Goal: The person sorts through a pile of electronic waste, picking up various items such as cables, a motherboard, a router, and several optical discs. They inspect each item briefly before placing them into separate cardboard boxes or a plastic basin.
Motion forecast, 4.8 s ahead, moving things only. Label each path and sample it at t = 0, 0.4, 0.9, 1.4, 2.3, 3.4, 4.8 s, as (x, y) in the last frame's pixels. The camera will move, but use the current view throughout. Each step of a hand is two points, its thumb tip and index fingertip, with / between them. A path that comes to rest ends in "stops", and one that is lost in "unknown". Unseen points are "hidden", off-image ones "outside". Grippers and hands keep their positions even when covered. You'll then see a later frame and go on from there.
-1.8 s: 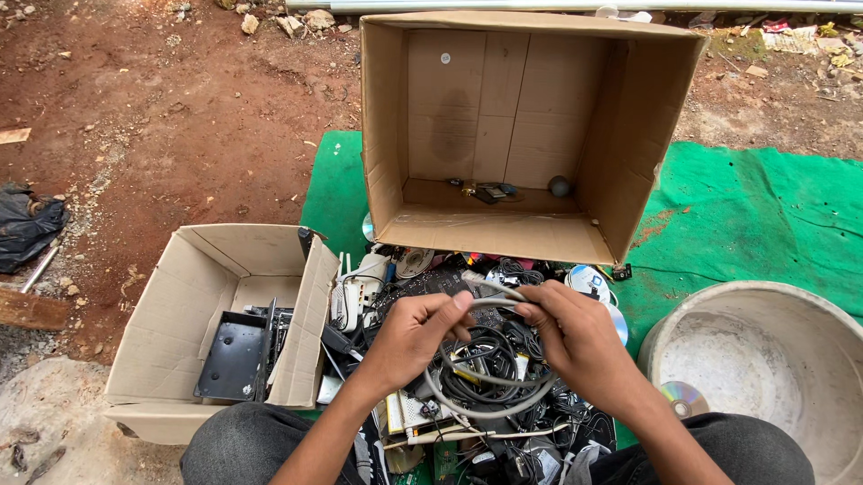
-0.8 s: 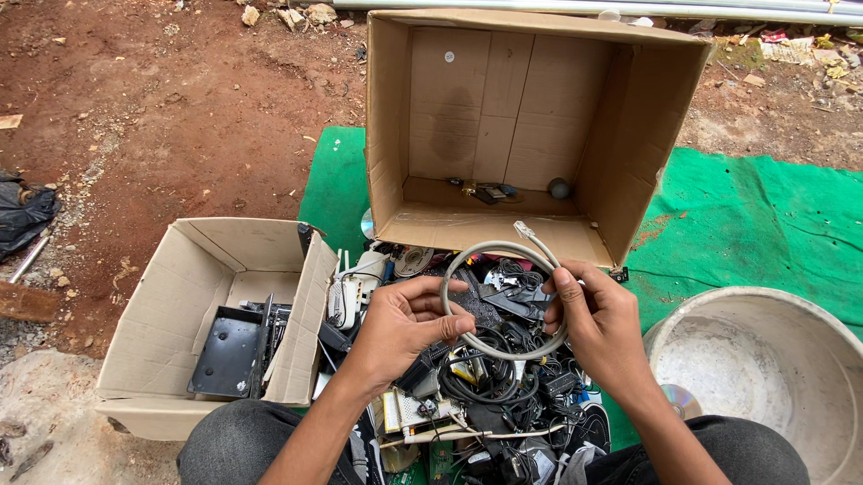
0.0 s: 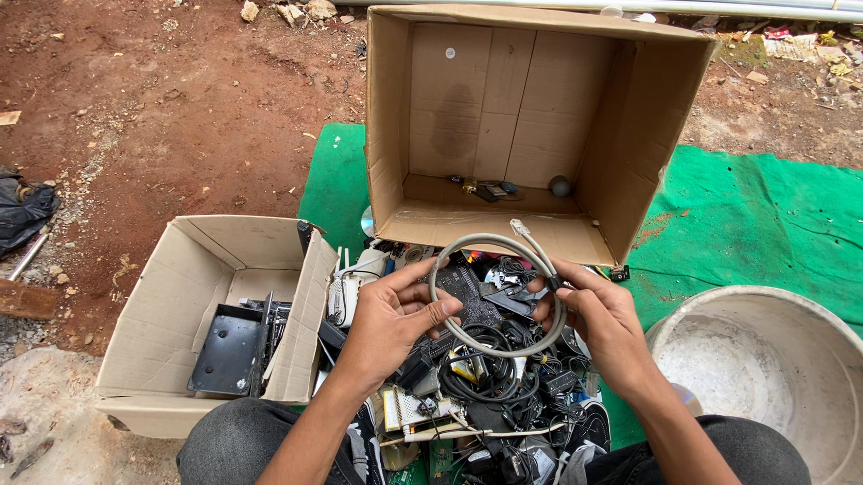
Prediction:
left hand: (459, 304)/(447, 261) (442, 281)/(431, 251) (432, 261)/(450, 270) (438, 274)/(446, 274) (450, 288)/(462, 283) (451, 299)/(451, 276) (449, 306)/(441, 303)
right hand: (562, 295)/(535, 259) (554, 304)/(525, 275) (551, 282)/(543, 296) (546, 295)/(544, 275) (542, 307)/(573, 226) (532, 323)/(549, 235) (534, 307)/(538, 260)

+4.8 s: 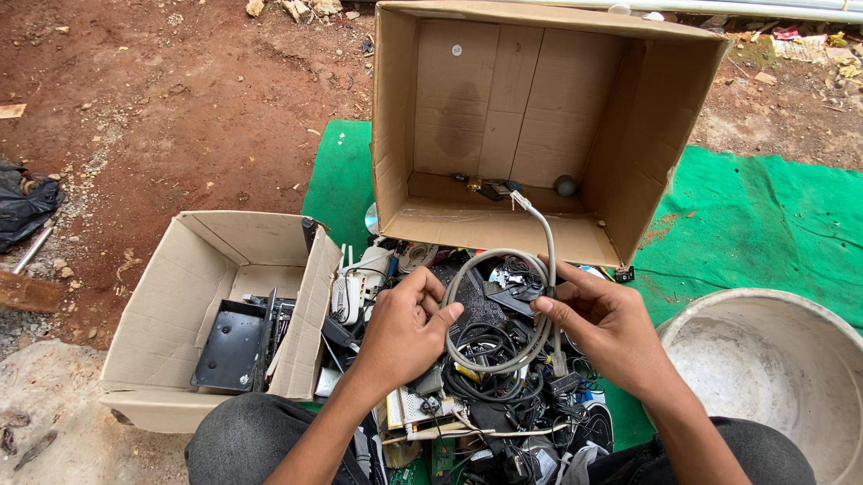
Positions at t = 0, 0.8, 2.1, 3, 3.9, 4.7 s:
coiled grey network cable: (498, 310) (481, 223) (476, 179) stops
small black electronic module: hidden hidden hidden (432, 297) (502, 309) (517, 316)
left hand: (456, 306)/(447, 303) (464, 202)/(455, 209) (426, 315)/(434, 309) (410, 316)/(407, 312) (501, 327)/(504, 291) (498, 323)/(499, 305)
right hand: (542, 308)/(546, 260) (500, 221)/(509, 201) (499, 319)/(482, 319) (437, 308)/(435, 293) (513, 329)/(507, 303) (536, 331)/(520, 298)

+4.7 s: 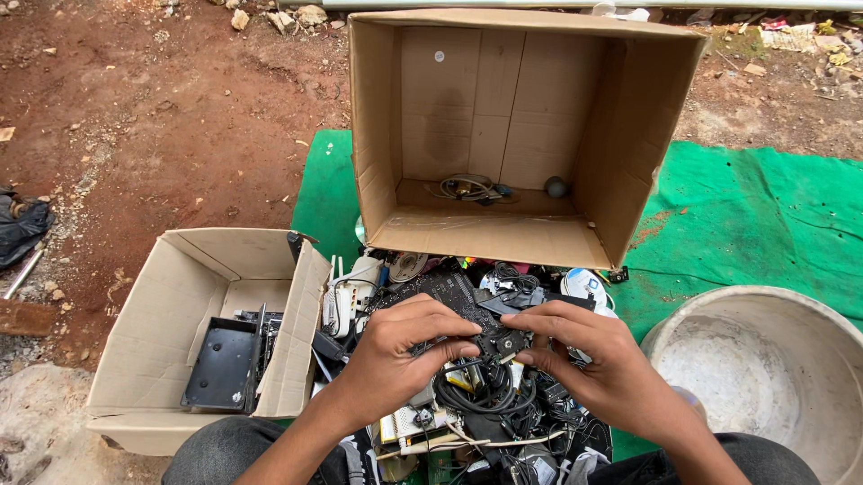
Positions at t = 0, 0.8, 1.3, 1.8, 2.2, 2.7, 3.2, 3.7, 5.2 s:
small black electronic module: (499, 342) (492, 340) (492, 337) (487, 332) (494, 334) (495, 275) (477, 215) (500, 228) (483, 190)
left hand: (479, 350)/(480, 332) (470, 333)/(476, 323) (471, 330)/(472, 327) (457, 315)/(470, 328) (476, 329)/(464, 362) (474, 312)/(478, 300) (479, 238)/(479, 231) (461, 237)/(461, 234) (392, 353)/(390, 350)
right hand: (520, 356)/(502, 323) (512, 358)/(501, 326) (510, 356)/(495, 318) (509, 356)/(492, 311) (514, 323)/(511, 368) (507, 268)/(500, 298) (488, 212)/(483, 221) (507, 231)/(503, 237) (422, 349)/(418, 345)

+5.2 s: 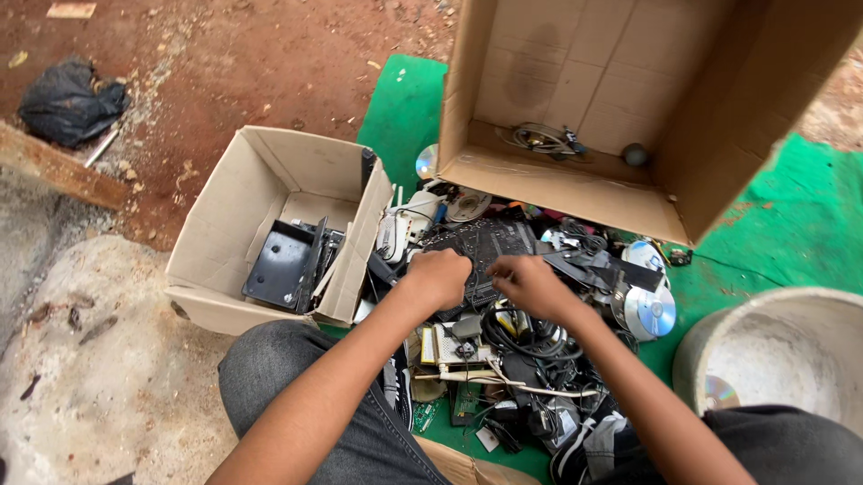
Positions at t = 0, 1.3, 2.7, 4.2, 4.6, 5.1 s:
black power adapter with cord: hidden (548, 231) (576, 290) (597, 260) (584, 243) (587, 238)
left hand: (460, 282)/(457, 280) (510, 286)/(527, 241) (550, 324)/(593, 254) (603, 282)/(600, 252) (555, 218)/(580, 253) (604, 366)/(614, 288)
right hand: (492, 284)/(487, 280) (543, 264)/(550, 219) (655, 253)/(664, 289) (610, 285)/(601, 230) (588, 283)/(617, 237) (612, 259)/(626, 222)

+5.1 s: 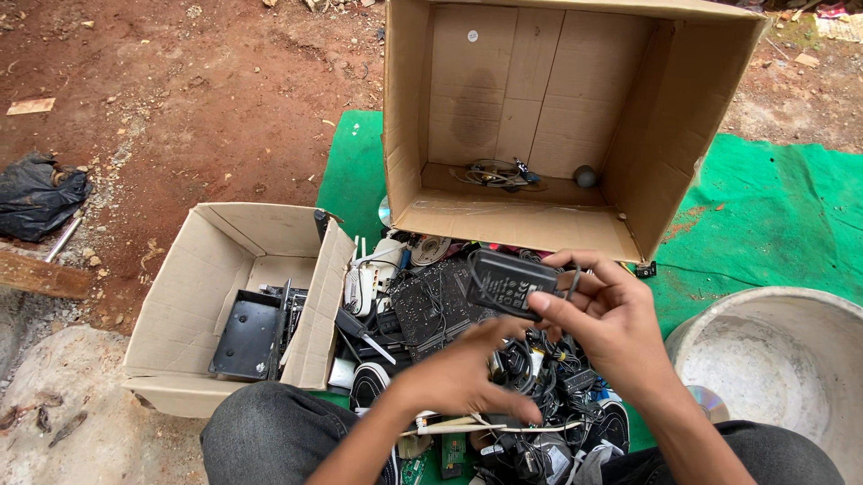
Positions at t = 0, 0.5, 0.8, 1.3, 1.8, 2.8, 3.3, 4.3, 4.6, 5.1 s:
black power adapter with cord: (512, 284) (543, 251) (498, 262) (479, 266) (508, 230) (292, 256) (284, 261) (292, 256) stops
left hand: (538, 417)/(550, 328) (517, 342)/(512, 365) (542, 393)/(492, 391) (434, 311)/(416, 295) (490, 331)/(498, 279) (251, 259)/(261, 252) (257, 274)/(257, 268) (510, 299)/(526, 300) (502, 309)/(511, 312) (520, 323)/(515, 325)
right hand: (537, 303)/(547, 264) (570, 259)/(573, 239) (520, 261)/(503, 264) (504, 272)/(495, 259) (527, 228)/(525, 247) (277, 254)/(292, 257) (247, 259)/(277, 261) (551, 324)/(531, 316) (559, 292)/(553, 287) (529, 275)/(518, 255)

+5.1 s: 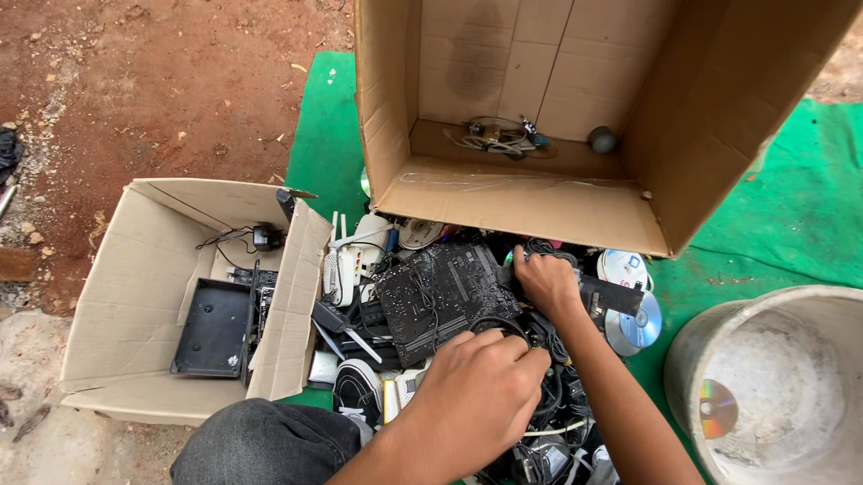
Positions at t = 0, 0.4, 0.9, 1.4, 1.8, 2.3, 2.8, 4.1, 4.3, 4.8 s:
small circuit board with white ribbon cable: (519, 261) (514, 262) (589, 463) (572, 468) outside outside (546, 440) (517, 183) (517, 181) (541, 140)
left hand: (533, 382)/(526, 383) (511, 354)/(514, 343) (554, 484)/(553, 426) outside/(561, 471) (535, 479)/outside (522, 430)/(492, 476) (528, 417)/(517, 404) (506, 205)/(491, 180) (498, 204)/(491, 188) (511, 218)/(516, 218)
right hand: (534, 269)/(521, 245) (519, 290)/(523, 267) (585, 453)/(593, 401) (570, 445)/(561, 385) (558, 456)/outside (567, 437)/outside (553, 418)/(549, 438) (523, 198)/(527, 189) (527, 195)/(526, 186) (528, 212)/(520, 203)

